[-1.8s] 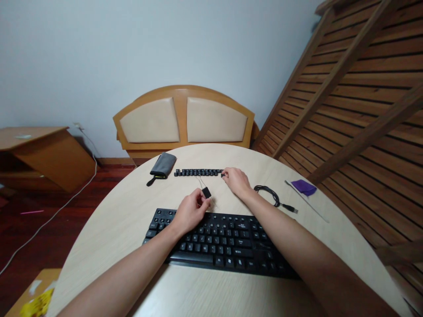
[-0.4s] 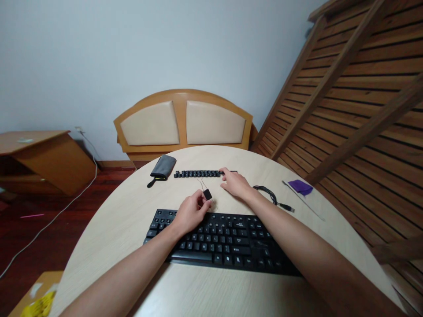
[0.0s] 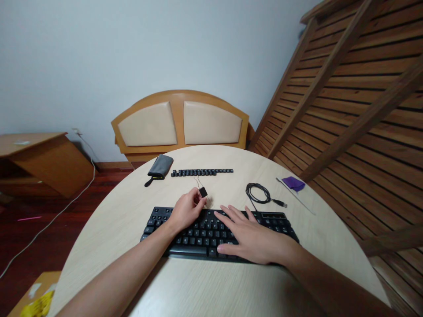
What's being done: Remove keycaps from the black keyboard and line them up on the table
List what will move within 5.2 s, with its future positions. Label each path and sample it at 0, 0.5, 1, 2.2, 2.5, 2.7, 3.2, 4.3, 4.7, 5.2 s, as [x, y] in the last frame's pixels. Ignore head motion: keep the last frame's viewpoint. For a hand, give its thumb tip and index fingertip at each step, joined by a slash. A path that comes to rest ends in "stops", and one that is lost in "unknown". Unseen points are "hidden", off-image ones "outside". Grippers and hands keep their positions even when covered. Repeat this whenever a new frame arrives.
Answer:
black keycap puller with wire ends: [203, 192] [204, 193] [208, 195] [212, 200] [213, 199] [212, 198] [211, 197] [212, 205] [216, 206] [216, 205]
left hand: [206, 198]/[203, 202] [208, 200]/[204, 202] [210, 202]/[206, 204] [213, 205]/[209, 207] [213, 206]/[209, 207] [212, 205]/[209, 206] [215, 204]/[212, 206] [216, 210]/[214, 216] [218, 210]/[218, 212] [218, 208]/[218, 215]
right hand: [217, 249]/[215, 214] [220, 254]/[220, 208] [217, 248]/[216, 211] [221, 238]/[217, 210] [223, 233]/[218, 210] [223, 233]/[218, 207] [225, 228]/[222, 213] [222, 216]/[218, 214] [222, 215]/[220, 218] [224, 219]/[217, 214]

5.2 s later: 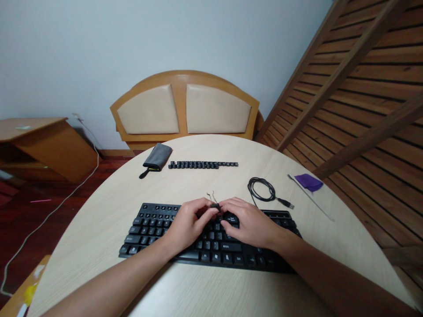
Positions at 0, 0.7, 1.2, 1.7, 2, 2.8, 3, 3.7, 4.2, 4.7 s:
small black keycap: hidden [219, 218] [220, 218] [219, 215] [225, 204] [223, 166] stops
left hand: [218, 210]/[218, 217] [215, 203]/[212, 208] stops
right hand: [224, 221]/[216, 215] [223, 220]/[219, 218] [222, 225]/[220, 212] [222, 232]/[217, 225] [224, 206]/[222, 200] [223, 170]/[222, 167] [223, 169]/[222, 166] [225, 173]/[222, 162] [228, 232]/[222, 213] [226, 231]/[220, 209]

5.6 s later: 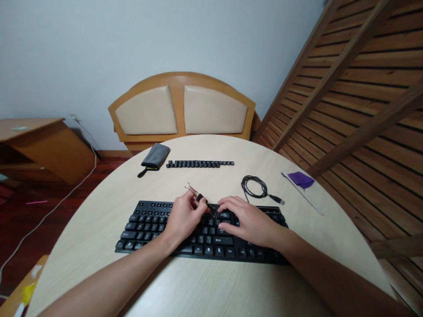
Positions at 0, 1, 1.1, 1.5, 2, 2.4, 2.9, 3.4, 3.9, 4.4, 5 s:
wide black keycap: [225, 216] [225, 216] [225, 216] [225, 216] [225, 209] [226, 204] [233, 185] [226, 163] stops
left hand: [206, 198]/[203, 206] [211, 206]/[212, 214] [211, 203]/[209, 216] [212, 204]/[209, 215] [208, 195]/[207, 212] [208, 195]/[207, 208] stops
right hand: [221, 225]/[219, 215] [223, 218]/[221, 215] [224, 219]/[221, 214] [223, 219]/[221, 215] [223, 214]/[222, 211] [226, 206]/[224, 202] [234, 187]/[230, 184] [226, 165]/[224, 162] [227, 168]/[225, 166] [226, 168]/[224, 164] [234, 179]/[228, 172]

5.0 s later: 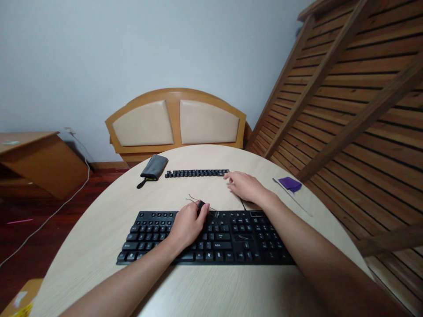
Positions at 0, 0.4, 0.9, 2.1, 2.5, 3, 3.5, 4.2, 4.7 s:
black keycap puller with wire ends: [200, 205] [200, 205] [205, 209] [208, 211] [208, 213] [205, 211] stops
black wired keyboard: [206, 236] [206, 236] [197, 239] [193, 243] stops
left hand: [208, 204]/[206, 214] [208, 204]/[206, 214] [212, 209]/[210, 223] [215, 211]/[214, 223] [215, 214]/[213, 225] [212, 211]/[213, 227] [212, 210]/[214, 226] [212, 212]/[211, 227] [212, 209]/[213, 231]
right hand: [230, 186]/[224, 179] [232, 236]/[223, 209] [227, 235]/[217, 206] [221, 231]/[218, 223] [219, 230]/[221, 228] [220, 230]/[220, 227] stops

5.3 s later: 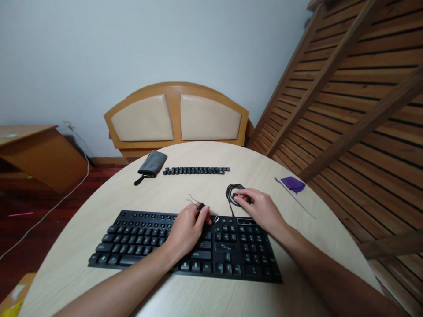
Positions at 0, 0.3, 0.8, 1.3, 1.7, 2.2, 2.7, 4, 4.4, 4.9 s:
black keycap puller with wire ends: [200, 207] [201, 207] [201, 206] [202, 207] [202, 206] [204, 208] [210, 212] [216, 212] [216, 209] [217, 213]
small black keycap: [235, 195] [234, 177] [228, 173] stops
left hand: [209, 206]/[210, 223] [210, 206]/[210, 223] [210, 206]/[210, 224] [210, 206]/[210, 223] [210, 206]/[209, 223] [210, 210]/[210, 219] [216, 214]/[218, 222] [221, 215]/[222, 224] [222, 213]/[222, 221] [223, 217]/[224, 223]
right hand: [236, 198]/[234, 194] [234, 178]/[233, 177] [230, 174]/[229, 172] [229, 174]/[227, 171] [230, 171]/[230, 165] [224, 244]/[217, 216] [226, 240]/[220, 221] [227, 241]/[223, 223] [221, 241]/[225, 227] [222, 243]/[224, 227]

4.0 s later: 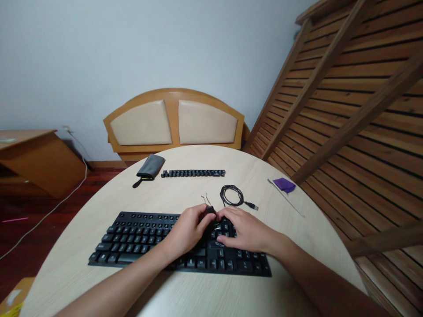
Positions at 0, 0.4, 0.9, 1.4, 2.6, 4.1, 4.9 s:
small black keycap: hidden hidden hidden hidden [216, 221] [227, 175] [227, 174]
right hand: [220, 238]/[217, 222] [215, 239]/[218, 225] [216, 240]/[218, 225] [220, 231]/[217, 224] [218, 229]/[215, 221] [229, 176]/[227, 173] [228, 177]/[227, 170]

